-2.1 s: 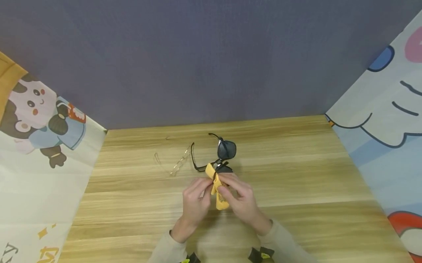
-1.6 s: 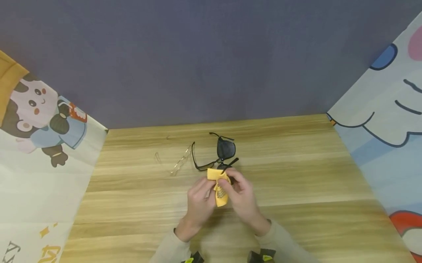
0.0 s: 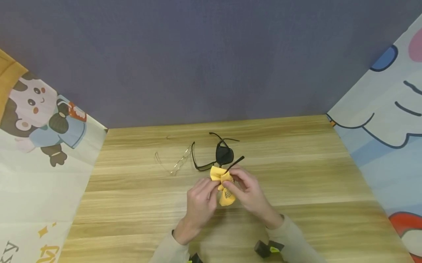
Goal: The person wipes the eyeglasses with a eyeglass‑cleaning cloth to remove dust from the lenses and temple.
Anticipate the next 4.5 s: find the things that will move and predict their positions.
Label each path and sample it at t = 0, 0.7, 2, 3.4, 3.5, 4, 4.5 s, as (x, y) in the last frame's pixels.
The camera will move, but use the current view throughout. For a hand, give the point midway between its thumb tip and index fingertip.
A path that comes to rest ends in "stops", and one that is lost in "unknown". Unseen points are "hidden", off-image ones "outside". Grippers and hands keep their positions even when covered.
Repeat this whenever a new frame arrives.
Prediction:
black sunglasses with rounded lenses: (223, 165) (222, 162) (234, 179) (237, 182) (237, 182) (234, 183) (231, 182)
yellow cleaning cloth: (224, 185) (230, 173) (237, 154) (236, 160) stops
left hand: (222, 185) (223, 186) (230, 194) stops
right hand: (225, 181) (238, 164) (242, 151) (241, 162) (241, 164) (240, 161) (240, 160)

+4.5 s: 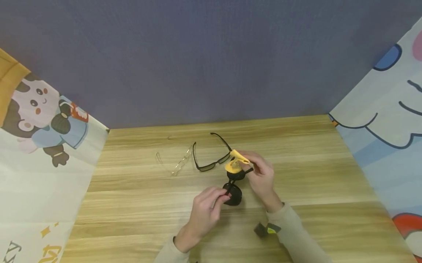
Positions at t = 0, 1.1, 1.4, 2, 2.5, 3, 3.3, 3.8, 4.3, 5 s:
black sunglasses with rounded lenses: (233, 183) (235, 182) (236, 181) (232, 182) (220, 178) (186, 172) (162, 171) (130, 172) (127, 182) (128, 182)
yellow cleaning cloth: (236, 161) (233, 160) (235, 162) (238, 165) (245, 167) (248, 169) stops
left hand: (232, 197) (232, 196) (231, 195) (228, 192) (214, 190) (183, 186) (160, 185) (139, 182) (138, 188) (142, 191)
right hand: (242, 160) (237, 160) (238, 163) (245, 166) (253, 165) (256, 168) stops

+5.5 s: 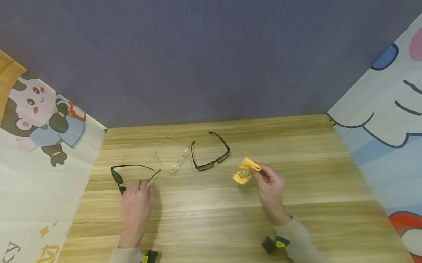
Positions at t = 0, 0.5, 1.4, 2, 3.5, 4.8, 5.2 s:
thin metal-framed clear eyeglasses: (179, 159) (179, 159) (180, 158) (178, 157) (205, 142) (225, 146) (225, 146)
yellow cleaning cloth: (245, 170) (245, 171) (246, 171) (246, 172) (239, 168) (220, 161) (225, 151)
left hand: (148, 185) (166, 176) (173, 174) (171, 171) (200, 168) (218, 171) (217, 171)
right hand: (254, 169) (254, 169) (255, 170) (255, 170) (244, 161) (217, 167) (223, 156)

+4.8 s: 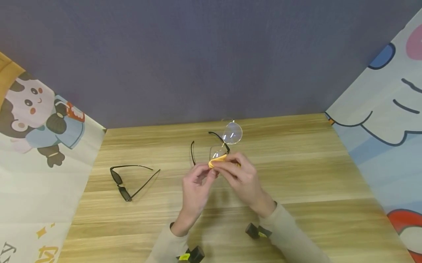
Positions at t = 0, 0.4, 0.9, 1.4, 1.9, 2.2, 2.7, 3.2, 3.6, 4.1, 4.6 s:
yellow cleaning cloth: (220, 161) (224, 150) (228, 154) (220, 160) (227, 154) (221, 161) (224, 153) (224, 159) (220, 161) (230, 153) (245, 145)
right hand: (216, 167) (222, 156) (225, 157) (217, 164) (223, 159) (219, 166) (222, 158) (221, 164) (217, 166) (228, 152) (246, 138)

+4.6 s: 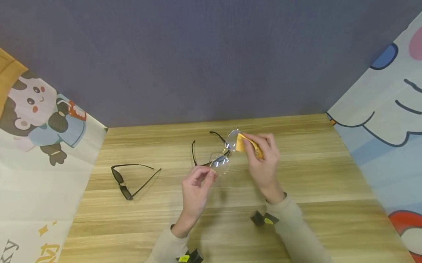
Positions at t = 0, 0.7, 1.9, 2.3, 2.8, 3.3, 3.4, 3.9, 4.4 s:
yellow cleaning cloth: (247, 145) (235, 152) (236, 154) (246, 149) (241, 148) (247, 152) (250, 148) (244, 150) (246, 155)
right hand: (247, 138) (235, 146) (235, 148) (245, 143) (240, 142) (247, 146) (249, 143) (243, 144) (245, 150)

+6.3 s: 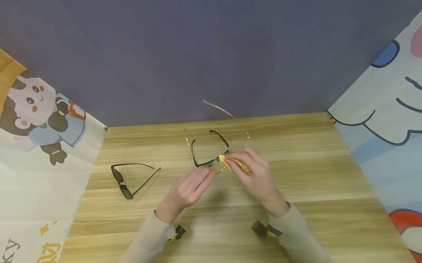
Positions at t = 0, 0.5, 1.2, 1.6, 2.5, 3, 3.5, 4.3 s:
yellow cleaning cloth: (233, 163) (225, 160) (221, 165) (225, 154) (222, 160) (215, 159) (223, 164) (213, 163)
right hand: (228, 160) (225, 158) (220, 162) (225, 153) (222, 160) (217, 158) (221, 163) (215, 166)

